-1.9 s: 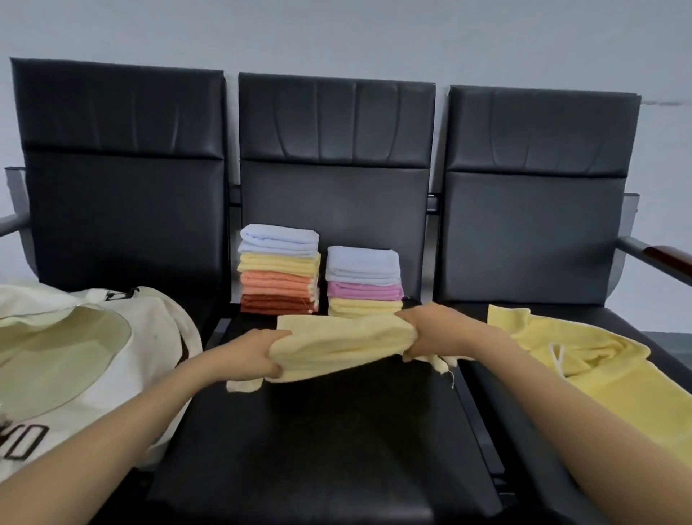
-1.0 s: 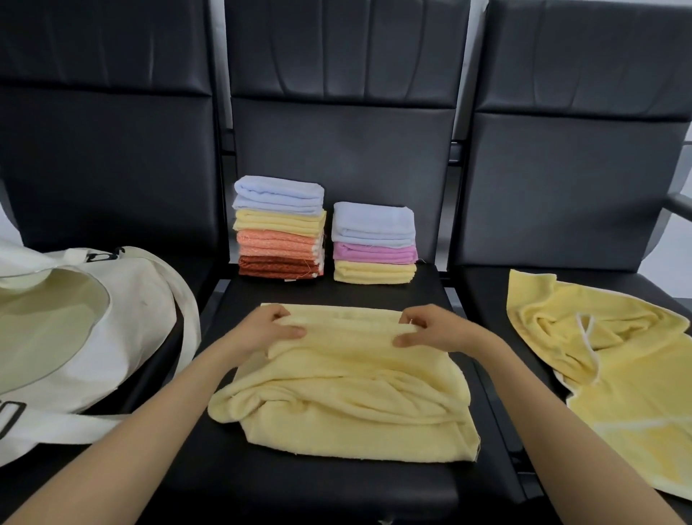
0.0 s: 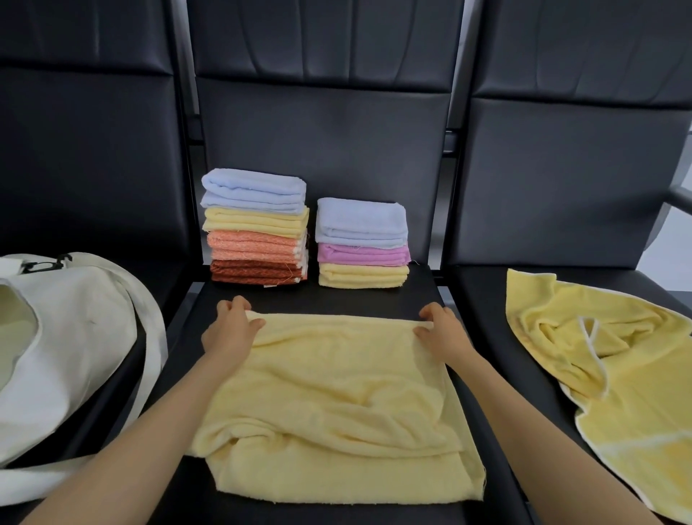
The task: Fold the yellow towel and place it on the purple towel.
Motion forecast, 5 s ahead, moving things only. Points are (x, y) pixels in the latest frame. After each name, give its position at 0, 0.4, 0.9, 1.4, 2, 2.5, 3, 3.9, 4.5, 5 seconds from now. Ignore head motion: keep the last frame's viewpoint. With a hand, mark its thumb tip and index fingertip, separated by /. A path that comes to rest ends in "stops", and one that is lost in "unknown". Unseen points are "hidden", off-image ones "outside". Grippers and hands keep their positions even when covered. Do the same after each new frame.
pale yellow towel: (342, 403) (337, 411) (365, 306) (380, 287) (368, 296) (337, 336) (333, 418) (332, 395) (338, 408) (358, 392)
left hand: (259, 317)/(246, 308) (251, 336)/(247, 330) (233, 213)/(226, 207) (203, 159)/(196, 146) (215, 148)/(207, 147) (189, 292)/(187, 290) (234, 359)/(226, 367) (261, 361)/(238, 341) (300, 418)/(295, 393) (294, 363)/(288, 380)
right hand: (419, 326)/(421, 316) (419, 344)/(428, 341) (518, 223)/(532, 226) (570, 193)/(570, 185) (546, 171)/(522, 175) (491, 279)/(479, 279) (449, 366)/(449, 374) (424, 340)/(437, 329) (323, 384)/(335, 374) (272, 402)/(308, 384)

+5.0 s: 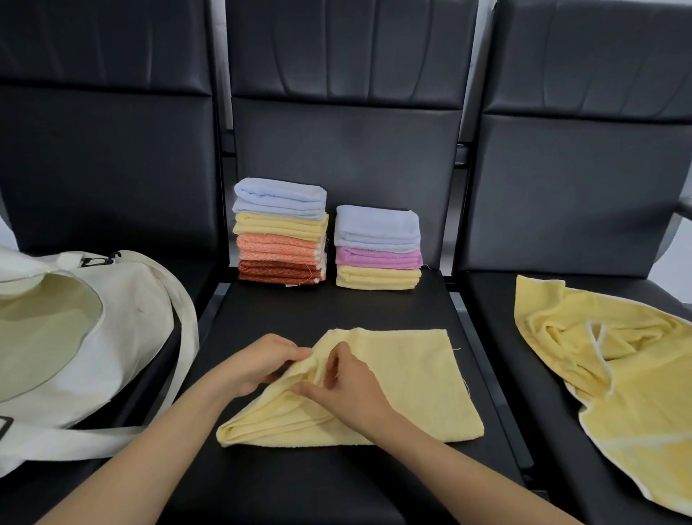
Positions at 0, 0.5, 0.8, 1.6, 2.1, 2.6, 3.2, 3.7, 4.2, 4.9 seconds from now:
pale yellow towel: (373, 379) (378, 383) (381, 379) (354, 400) (379, 379) (350, 395) (340, 387) (330, 383) (348, 383) (361, 383)
left hand: (315, 351)/(310, 367) (322, 357)/(316, 371) (321, 388)/(316, 383) (329, 390)/(326, 377) (324, 370)/(322, 376) (322, 373)/(324, 374) (268, 347)/(271, 342) (272, 327)/(279, 318) (335, 311)/(334, 304) (354, 346)/(357, 342)
right hand: (296, 384)/(328, 370) (328, 369)/(328, 352) (343, 360)/(324, 364) (343, 360)/(340, 350) (311, 389)/(326, 371) (342, 374)/(362, 363) (323, 347)/(321, 333) (327, 419)/(328, 358) (389, 347)/(384, 356) (395, 364)/(393, 360)

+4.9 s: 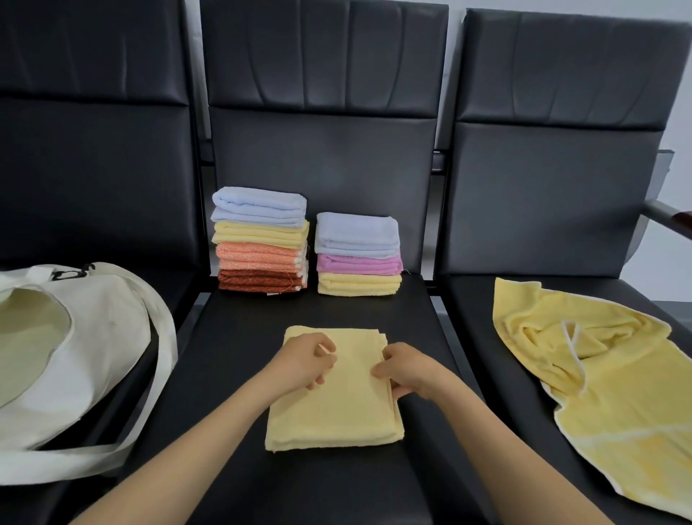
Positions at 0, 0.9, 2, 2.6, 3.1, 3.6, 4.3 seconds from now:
pale yellow towel: (341, 390) (335, 364) (337, 335) (338, 333) (350, 332) (353, 309) (359, 218)
left hand: (333, 353)/(336, 349) (338, 323)/(344, 313) (307, 350)/(302, 293) (308, 338)/(301, 317) (313, 320)/(311, 309) (324, 290)/(331, 281) (319, 229)/(332, 215)
right hand: (374, 369)/(373, 365) (360, 336)/(358, 353) (363, 352)/(362, 302) (373, 334)/(374, 309) (382, 315)/(397, 295) (386, 311)/(378, 298) (394, 218)/(387, 224)

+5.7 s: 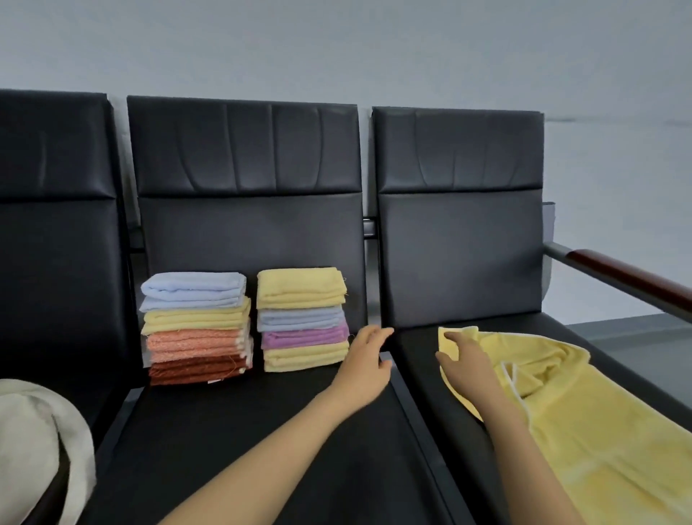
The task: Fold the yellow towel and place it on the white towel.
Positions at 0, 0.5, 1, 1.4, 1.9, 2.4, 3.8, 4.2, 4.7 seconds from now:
yellow towel with white trim: (568, 411) (593, 425) (600, 426) (587, 425) (516, 430) (447, 394) (297, 419) (312, 479) (294, 514)
left hand: (387, 356)/(391, 325) (486, 430)/(489, 407) (483, 381)/(483, 402) (460, 395)/(458, 392) (483, 443)/(453, 398) (439, 367)/(434, 369) (268, 426)/(263, 427) (306, 462)/(301, 473) (259, 396)/(243, 400)
right hand: (439, 353)/(446, 332) (515, 436)/(529, 425) (502, 394)/(496, 404) (498, 436)/(524, 436) (510, 428)/(512, 411) (453, 371)/(449, 365) (348, 373)/(347, 375) (349, 418)/(366, 433) (308, 470)/(302, 459)

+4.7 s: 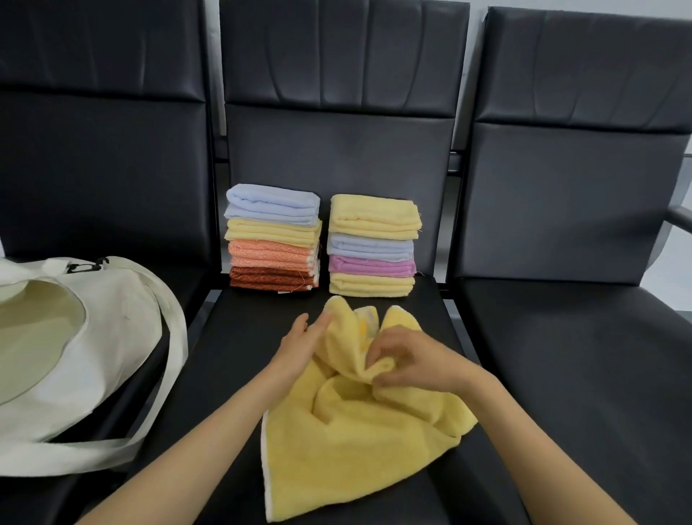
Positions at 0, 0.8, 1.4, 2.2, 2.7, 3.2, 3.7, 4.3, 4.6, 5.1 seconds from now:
yellow towel with white trim: (357, 411) (363, 403) (353, 396) (355, 369) (352, 378) (352, 378) (354, 356) (350, 388) stops
left hand: (330, 307)/(311, 311) (312, 304)/(316, 311) (263, 350)/(264, 317) (338, 358)/(344, 346) (312, 335)/(307, 327) (338, 443)/(334, 409) (334, 335)/(329, 342) (336, 413)/(324, 389) (316, 351)/(313, 360) (294, 348)/(304, 337)
right hand: (372, 379)/(367, 369) (430, 304)/(429, 310) (432, 348)/(433, 323) (417, 323)/(423, 346) (435, 321)/(434, 309) (380, 444)/(379, 411) (395, 336)/(387, 347) (383, 380)/(381, 372) (392, 374)/(385, 369) (416, 352)/(402, 341)

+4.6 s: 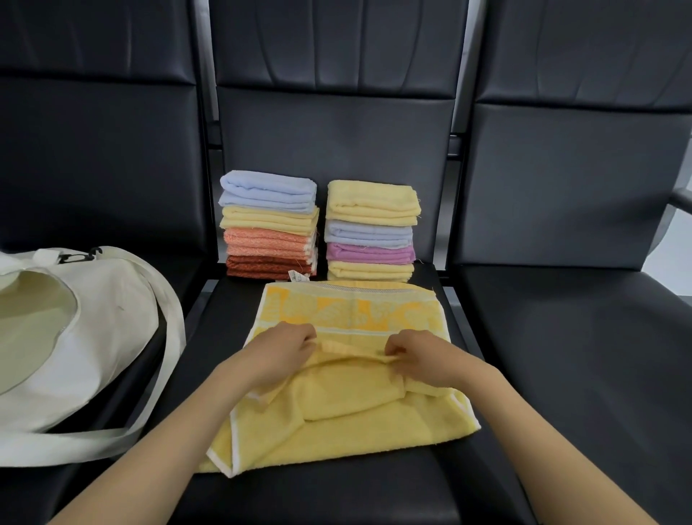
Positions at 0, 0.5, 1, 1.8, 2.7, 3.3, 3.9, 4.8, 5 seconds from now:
yellow towel with white trim: (346, 377) (348, 375) (342, 414) (341, 394) (344, 398) (344, 398) (350, 336) (370, 287) (373, 231)
left hand: (314, 339)/(312, 349) (292, 337)/(302, 326) (298, 330)/(294, 340) (300, 283)/(294, 283) (291, 307)/(284, 307) (289, 314)/(287, 300) (267, 226)/(260, 235) (221, 134)/(228, 159) (215, 133)/(223, 153)
right hand: (391, 362)/(384, 356) (415, 339)/(402, 328) (408, 329)/(413, 341) (420, 296)/(421, 304) (427, 306)/(432, 306) (425, 319)/(423, 306) (486, 247)/(492, 248) (558, 168)/(554, 196) (563, 165)/(547, 180)

